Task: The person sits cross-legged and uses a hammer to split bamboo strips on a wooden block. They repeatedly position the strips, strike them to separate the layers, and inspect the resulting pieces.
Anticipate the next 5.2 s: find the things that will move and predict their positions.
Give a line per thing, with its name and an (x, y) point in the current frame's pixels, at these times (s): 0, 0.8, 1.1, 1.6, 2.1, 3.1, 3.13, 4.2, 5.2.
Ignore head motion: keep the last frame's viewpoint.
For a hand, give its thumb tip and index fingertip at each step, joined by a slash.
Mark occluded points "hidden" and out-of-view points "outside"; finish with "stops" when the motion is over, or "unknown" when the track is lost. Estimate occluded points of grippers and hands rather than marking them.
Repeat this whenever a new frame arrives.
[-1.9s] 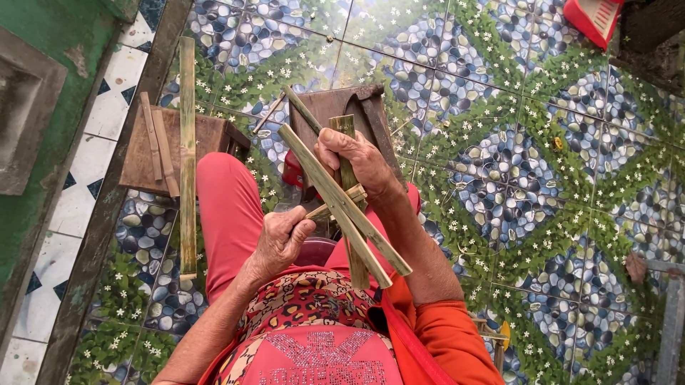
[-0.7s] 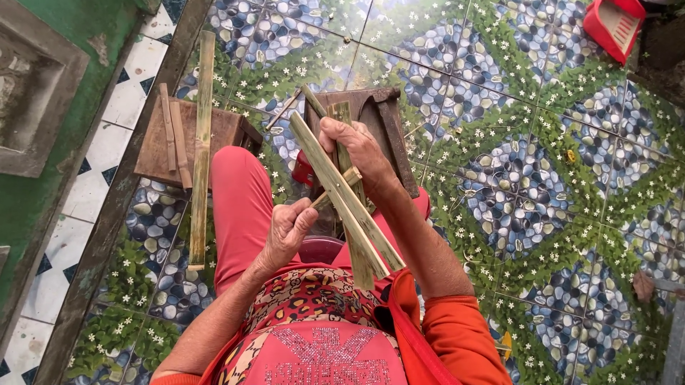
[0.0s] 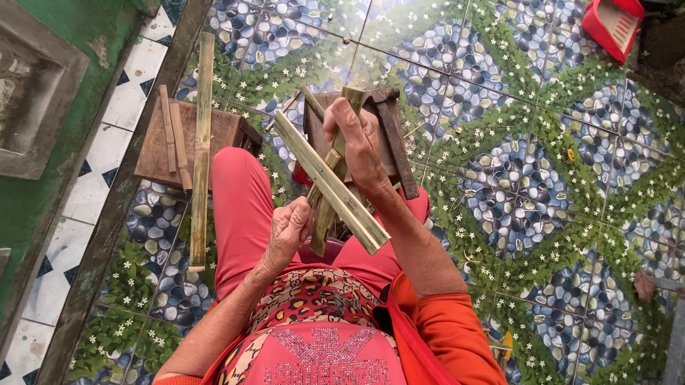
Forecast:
crossed bamboo slats on a stick: (330, 176) (312, 156) (322, 168) (326, 179) (326, 179) (323, 174) (324, 173) (361, 156) (348, 155)
left hand: (305, 200)/(308, 233) (301, 190)/(310, 215) (304, 200)/(311, 228) (302, 206)/(302, 234) (299, 207)/(296, 239) (306, 206)/(312, 233) (308, 204)/(314, 232) (328, 211)/(338, 204) (326, 207)/(340, 214)
right hand: (336, 101)/(321, 131) (319, 205)/(314, 204) (342, 205)/(330, 223) (354, 215)/(347, 232) (350, 227)/(346, 239) (352, 214)/(323, 224) (354, 216)/(325, 225) (362, 217)/(344, 202) (339, 206)/(331, 211)

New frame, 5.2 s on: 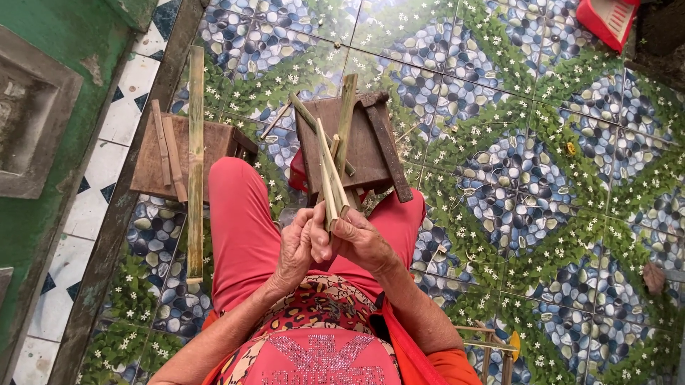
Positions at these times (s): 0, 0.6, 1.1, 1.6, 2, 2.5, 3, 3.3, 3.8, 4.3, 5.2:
crossed bamboo slats on a stick: (333, 166) (358, 174) (352, 168) (339, 164) (331, 171) (327, 172) (324, 173) (323, 175) (338, 161) (331, 159) (330, 166)
left hand: (314, 218)/(330, 224) (320, 223)/(323, 205) (317, 222)/(319, 205) (321, 222)/(320, 210) (312, 189)/(315, 185) (313, 174)/(312, 185) (317, 178)/(313, 189) (318, 175)/(313, 186) (310, 200)/(314, 209) (310, 199)/(317, 223) (308, 200)/(320, 224)
right hand: (325, 217)/(318, 223) (334, 223)/(324, 218) (336, 215)/(329, 221) (342, 198)/(334, 219) (332, 203)/(324, 225) (326, 206)/(320, 227) (325, 207)/(321, 228) (320, 208)/(319, 228) (330, 192)/(325, 213) (337, 185)/(322, 203) (330, 189)/(320, 206)

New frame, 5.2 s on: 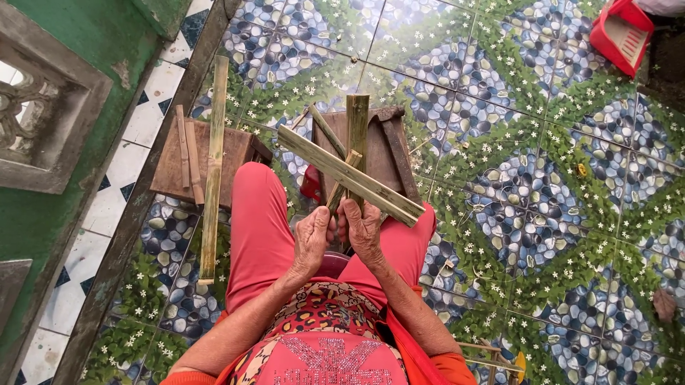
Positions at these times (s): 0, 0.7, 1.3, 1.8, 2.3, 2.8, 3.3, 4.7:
crossed bamboo slats on a stick: (348, 174) (349, 181) (348, 175) (344, 188) (349, 203) (350, 209) (344, 196) (326, 173)
left hand: (325, 206)/(334, 230) (324, 208)/(331, 237) (325, 213)/(333, 230) (319, 216)/(326, 234) (318, 223)/(319, 238) (315, 223)/(310, 239) (330, 224)/(323, 232) (325, 211)/(337, 235)
right hand: (347, 197)/(336, 212) (347, 205)/(345, 218) (350, 207)/(334, 215) (338, 227)/(343, 229) (353, 237)/(360, 252) (355, 253)/(354, 244) (341, 262)/(343, 256) (357, 232)/(348, 226)

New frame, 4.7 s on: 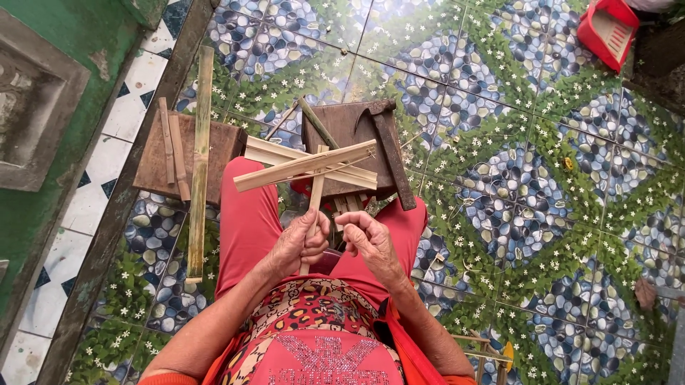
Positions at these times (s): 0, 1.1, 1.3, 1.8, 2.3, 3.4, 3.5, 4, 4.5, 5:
crossed bamboo slats on a stick: (316, 167) (308, 191) (317, 192) (322, 174) (319, 174) (350, 163) (354, 161) (362, 154) stops
claw hammer: (392, 152) (392, 152) (392, 152) (392, 152) (382, 146) (371, 183) stops
left hand: (315, 207)/(328, 230) (304, 203)/(311, 213) (293, 217)/(300, 212) (294, 210)/(283, 212) (289, 207)/(281, 209) (319, 174)/(309, 174) (326, 172)/(316, 172) (341, 168)/(328, 169) stops
right hand: (348, 227)/(339, 222) (390, 180)/(403, 166) (387, 174)/(402, 162) (390, 177)/(402, 162) (389, 178)/(402, 167) (371, 218)/(373, 212) stops

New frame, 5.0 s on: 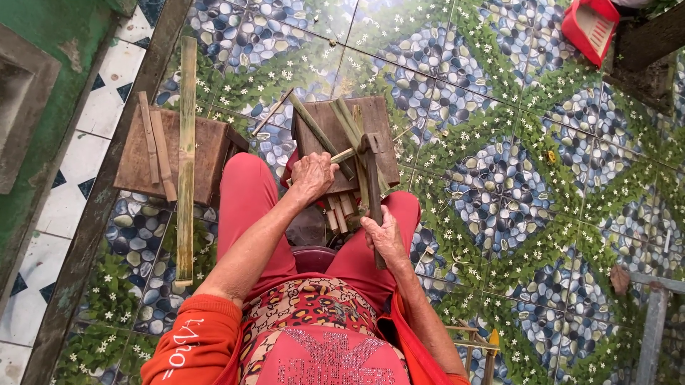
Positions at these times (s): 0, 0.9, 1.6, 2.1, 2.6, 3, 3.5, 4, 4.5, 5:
crossed bamboo slats on a stick: (355, 150) (367, 143) (355, 130) (354, 145) (350, 150) stops
claw hammer: (374, 192) (407, 196) (424, 201) (411, 206) (403, 208) (399, 209) (401, 210) (401, 211) (401, 210) (407, 212)
left hand: (336, 166)/(324, 167) (340, 168)/(336, 168) (328, 154)/(323, 147) (334, 172)/(327, 168) (329, 177)/(323, 173) (324, 182)/(318, 175) (321, 184)/(312, 178) stops
right hand: (362, 218)/(367, 216) (389, 221)/(393, 218) (400, 227)/(402, 222) (392, 231)/(394, 226) (387, 232)/(389, 227) (385, 234)/(386, 227) (386, 235)/(388, 229) (385, 235)/(386, 229) (385, 235)/(386, 230) (390, 236)/(391, 232)

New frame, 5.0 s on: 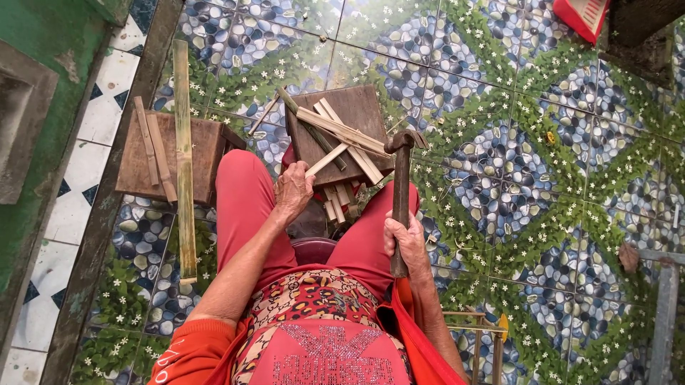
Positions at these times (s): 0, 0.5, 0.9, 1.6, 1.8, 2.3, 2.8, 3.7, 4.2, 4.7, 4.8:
crossed bamboo slats on a stick: (345, 140) (345, 139) (345, 138) (347, 139) (345, 136) (292, 105) (301, 125) (307, 132) (312, 134) (301, 141) (293, 141)
claw hammer: (401, 196) (404, 202) (418, 211) (413, 200) (419, 185) (382, 149) (367, 150) (367, 156) stops
left hand: (313, 177)/(307, 171) (310, 178)/(305, 175) (303, 171)/(298, 170) (314, 166)/(304, 166) (312, 172)/(302, 172) (266, 160)/(256, 165) (268, 172)/(260, 178) (264, 171)/(258, 170) (277, 166)/(263, 137) (290, 145)/(284, 112) (293, 141)/(275, 106)
right hand: (386, 221)/(387, 217) (396, 228)/(393, 221) (417, 237)/(414, 233) (407, 232)/(408, 216) (410, 219)/(414, 204) (380, 190)/(391, 174) (369, 181)/(380, 168) (299, 184)/(293, 165) (299, 209)/(300, 171) (291, 218)/(291, 184) (291, 210)/(280, 200)

